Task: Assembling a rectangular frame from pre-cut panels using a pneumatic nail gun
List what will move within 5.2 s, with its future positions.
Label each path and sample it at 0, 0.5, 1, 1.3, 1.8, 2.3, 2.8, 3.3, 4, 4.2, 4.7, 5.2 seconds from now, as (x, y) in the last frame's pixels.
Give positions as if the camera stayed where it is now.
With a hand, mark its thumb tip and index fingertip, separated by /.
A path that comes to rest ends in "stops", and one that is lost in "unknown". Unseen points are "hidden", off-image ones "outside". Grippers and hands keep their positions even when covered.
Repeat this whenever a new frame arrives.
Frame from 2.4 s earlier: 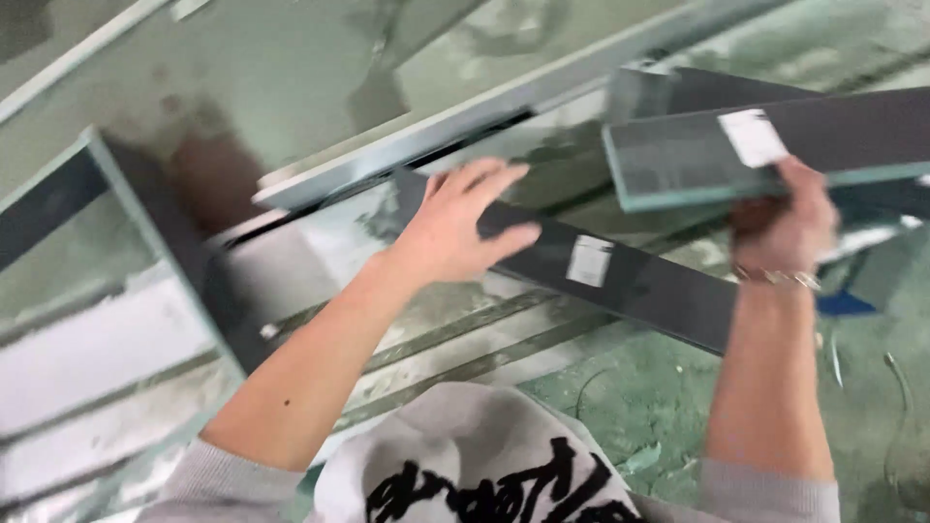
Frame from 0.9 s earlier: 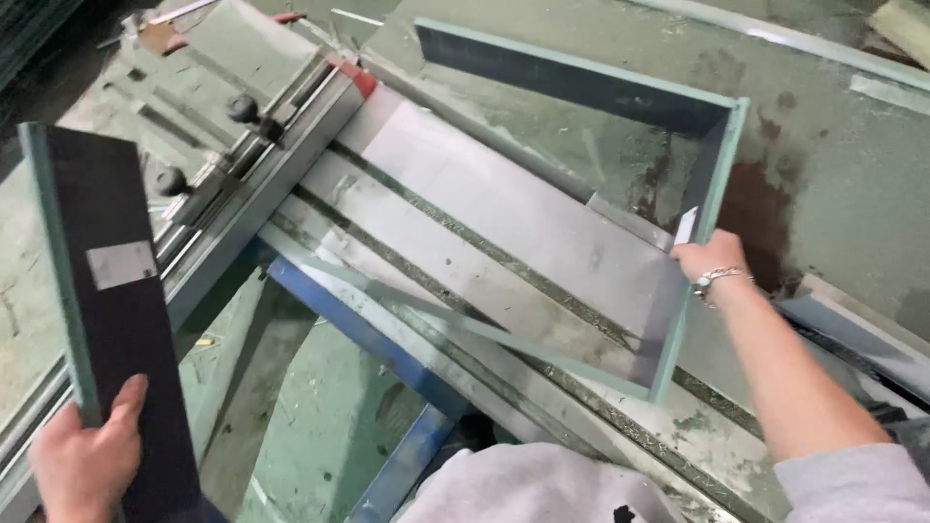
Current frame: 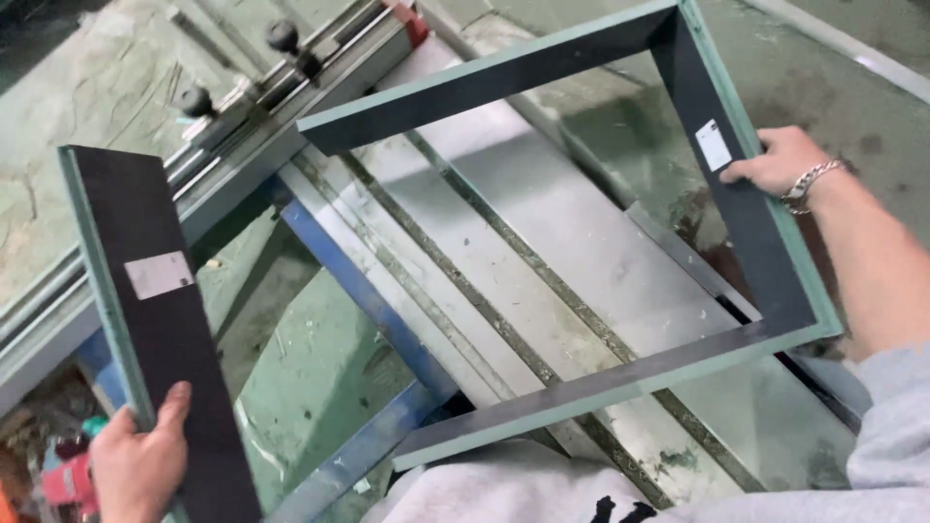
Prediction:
dark panel with green edges and white label: (167, 349) (340, 338) (369, 307) (369, 299) (398, 362) (406, 378) (425, 408) (425, 383) (431, 366) (434, 367) (440, 374) (428, 366)
three-sided frame of dark panels: (581, 240) (571, 296) (564, 340) stops
left hand: (182, 389)/(172, 426) (366, 355)/(361, 375) (398, 321)/(383, 328) (393, 299)/(374, 301) (474, 432)/(429, 398) (471, 419)/(433, 401) (465, 413)/(430, 406) (464, 394)/(434, 381) (463, 376)/(439, 365) (469, 380)/(444, 365) (469, 381)/(447, 369) (459, 389)/(447, 376)

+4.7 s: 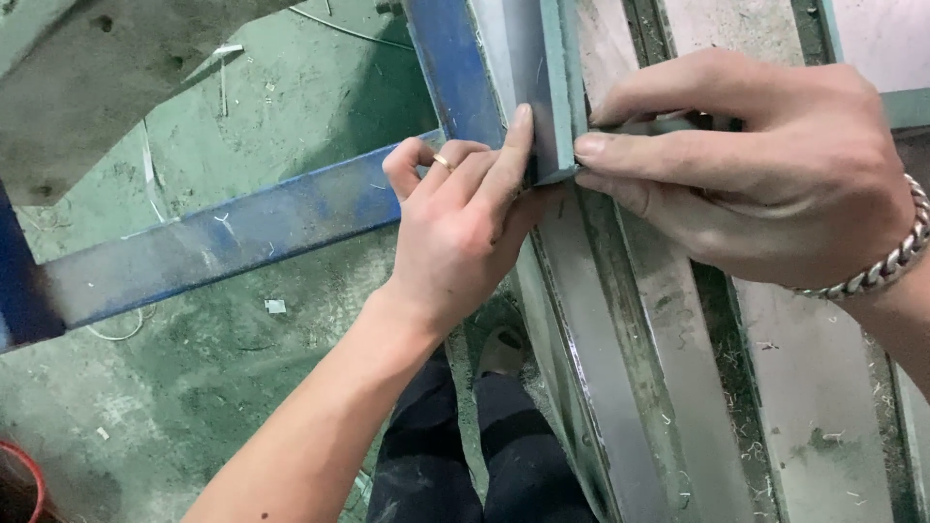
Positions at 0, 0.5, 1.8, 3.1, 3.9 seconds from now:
dark panel with green edges and white label: (546, 76) (537, 46) outside stops
red pneumatic nail gun: hidden hidden (75, 307) (407, 307) (407, 310)
left hand: (549, 173)/(526, 116) (534, 171)/(523, 131) outside/(99, 312) (387, 371)/(378, 382) (396, 374)/(380, 378)
right hand: (590, 172)/(593, 155) (601, 180)/(539, 110) (616, 184)/(590, 126) (665, 220)/(619, 156) (685, 213)/(621, 168)

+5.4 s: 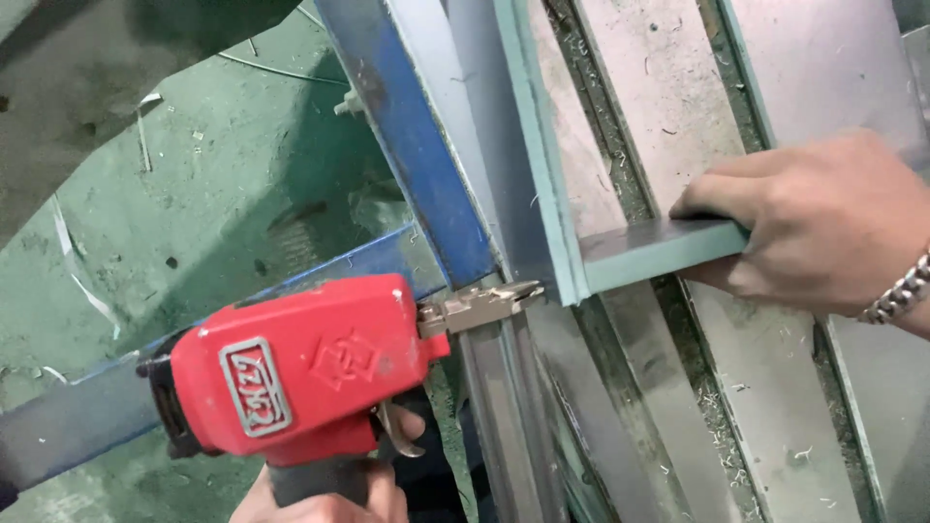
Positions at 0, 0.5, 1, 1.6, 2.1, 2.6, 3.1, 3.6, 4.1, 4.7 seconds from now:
dark panel with green edges and white label: (516, 131) (516, 131) (516, 131) (516, 131) (516, 131) (516, 131) outside (487, 55) (530, 155) (513, 133)
three-sided frame of dark panels: (683, 247) (683, 247) (683, 247) (683, 247) (683, 247) (683, 247) outside outside outside outside
red pneumatic nail gun: (341, 429) (357, 434) (371, 439) (391, 417) (345, 453) outside outside outside outside outside
right hand: (677, 262)/(694, 238) (675, 284)/(692, 245) (680, 278)/(688, 232) (705, 273)/(695, 222) (711, 270)/(678, 221) outside outside outside outside outside

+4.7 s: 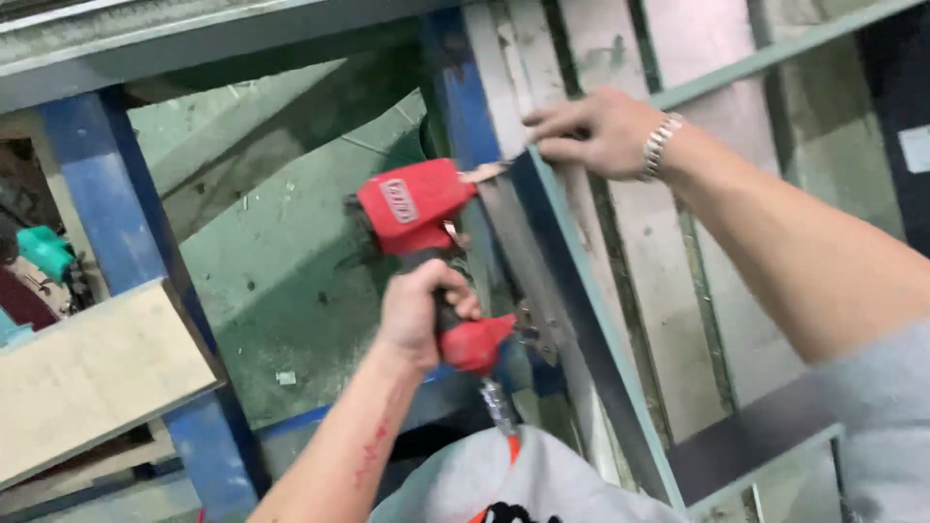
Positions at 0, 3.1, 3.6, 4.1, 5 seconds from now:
dark panel with green edges and white label: (593, 327) (560, 232) stops
three-sided frame of dark panels: (770, 240) (548, 96) stops
red pneumatic nail gun: (443, 261) hidden hidden (431, 261) (423, 289)
right hand: (541, 141)/(530, 137) (568, 176)/(538, 158) (560, 178)/(526, 153) unknown

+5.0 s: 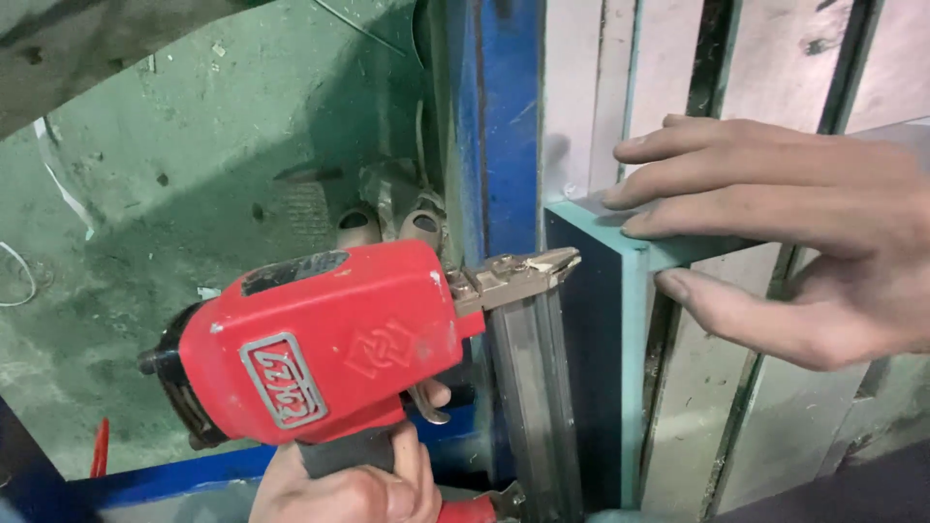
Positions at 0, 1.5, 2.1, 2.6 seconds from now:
dark panel with green edges and white label: (603, 385) (603, 385) (603, 385) (595, 420)
three-sided frame of dark panels: (814, 196) (814, 196) (814, 196) (907, 248)
red pneumatic nail gun: (371, 407) (388, 369) (395, 363) (138, 457)
left hand: (397, 504)/(443, 410) (413, 448)/(425, 431) (416, 444)/(440, 404) outside/(103, 452)
right hand: (666, 282)/(632, 232) (737, 275)/(697, 65) (732, 276)/(686, 78) (561, 257)/(586, 200)

